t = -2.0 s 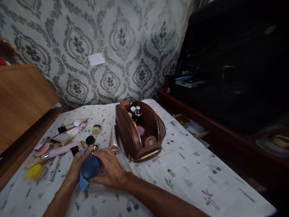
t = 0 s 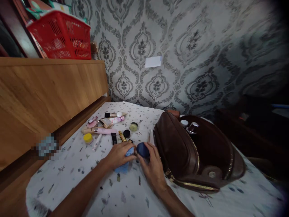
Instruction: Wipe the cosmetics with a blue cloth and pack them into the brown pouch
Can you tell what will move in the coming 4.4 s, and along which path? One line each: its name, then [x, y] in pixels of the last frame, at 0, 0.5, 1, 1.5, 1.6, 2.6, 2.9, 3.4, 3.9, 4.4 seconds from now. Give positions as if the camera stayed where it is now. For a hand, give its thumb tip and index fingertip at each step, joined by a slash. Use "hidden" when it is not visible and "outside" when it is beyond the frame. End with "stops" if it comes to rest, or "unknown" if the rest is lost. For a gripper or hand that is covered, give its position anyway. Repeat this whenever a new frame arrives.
blue cloth: [125, 162] [116, 153] [103, 150] [103, 151] [104, 148] [119, 146] [108, 158] [107, 159] [101, 151] [96, 142]
pale pink tube: [104, 131] [104, 131] [110, 130] [111, 130] [111, 133] [114, 135] stops
slim black tube: [114, 139] [114, 139] [114, 139] [114, 139] [114, 139] [118, 135] [118, 137] [118, 136] [111, 131] [108, 136]
left hand: [137, 157]/[136, 148] [118, 138]/[120, 135] [102, 135]/[103, 131] [107, 133]/[106, 131] [109, 132]/[109, 132] [122, 146]/[120, 144] [119, 146]/[115, 144] [116, 145]/[116, 141] [108, 136]/[107, 131] [100, 125]/[100, 124]

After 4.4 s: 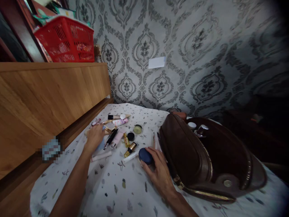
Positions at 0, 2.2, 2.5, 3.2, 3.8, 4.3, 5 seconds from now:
blue cloth: [100, 145] hidden [132, 169] [138, 176] [144, 163] [141, 162] [143, 165]
foundation bottle with black cap: [113, 117] [137, 162] [144, 169] [148, 179] [159, 162] [156, 165] [157, 174]
right hand: [143, 160]/[145, 149] [136, 173]/[139, 151] [136, 177]/[139, 166] [159, 198]/[151, 186] [160, 171]/[159, 159] [165, 168]/[163, 150] [159, 168]/[164, 169]

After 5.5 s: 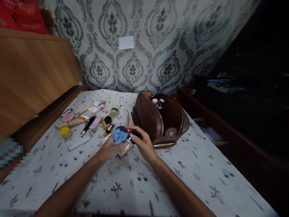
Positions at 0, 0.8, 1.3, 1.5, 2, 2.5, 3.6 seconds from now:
blue cloth: [119, 137] [119, 138] [117, 136] [114, 136] [113, 135] [107, 136] hidden
foundation bottle with black cap: [128, 143] [130, 137] [130, 135] [126, 144] [120, 146] [121, 141] [122, 144]
left hand: [129, 142]/[127, 142] [129, 146]/[129, 137] [126, 140]/[124, 141] [122, 138]/[124, 136] [123, 139]/[120, 133] [115, 129]/[113, 135] unknown
right hand: [130, 134]/[126, 129] [131, 131]/[131, 130] [131, 133]/[134, 131] [122, 143]/[126, 138] [117, 146]/[118, 141] [119, 142]/[118, 136] [118, 144]/[116, 139]

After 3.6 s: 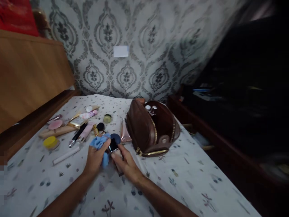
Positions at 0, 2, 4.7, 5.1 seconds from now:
blue cloth: hidden [86, 131] [76, 154] [105, 141]
foundation bottle with black cap: [116, 154] [123, 149] [122, 149] [121, 149]
gold-edged rectangular compact: [77, 122] [73, 117] [73, 112] [73, 112]
right hand: [111, 154]/[109, 148] [120, 145]/[119, 142] [117, 145]/[118, 144] [116, 147]/[116, 143]

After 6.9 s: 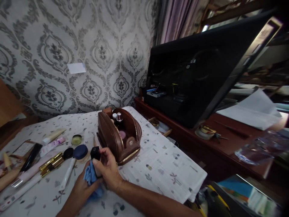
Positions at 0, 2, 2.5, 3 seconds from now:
blue cloth: [92, 177] [81, 177] [82, 176] [83, 175]
foundation bottle with black cap: [96, 160] [128, 119] [122, 122] [122, 123]
left hand: [102, 176]/[98, 160] [87, 161]/[92, 164] [85, 161]/[92, 165] [85, 161]/[91, 168]
right hand: [92, 162]/[98, 155] [125, 124]/[123, 117] [124, 124]/[119, 123] [124, 122]/[119, 123]

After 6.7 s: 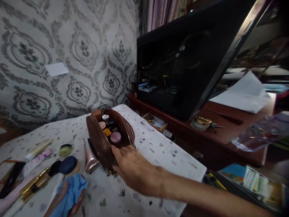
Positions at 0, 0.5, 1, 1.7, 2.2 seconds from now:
blue cloth: hidden hidden [74, 193] [71, 201] [63, 199]
right hand: [116, 165]/[112, 152] [110, 172]/[111, 146] [115, 166]/[112, 149] [89, 189]/[78, 187] [89, 200]/[80, 199]

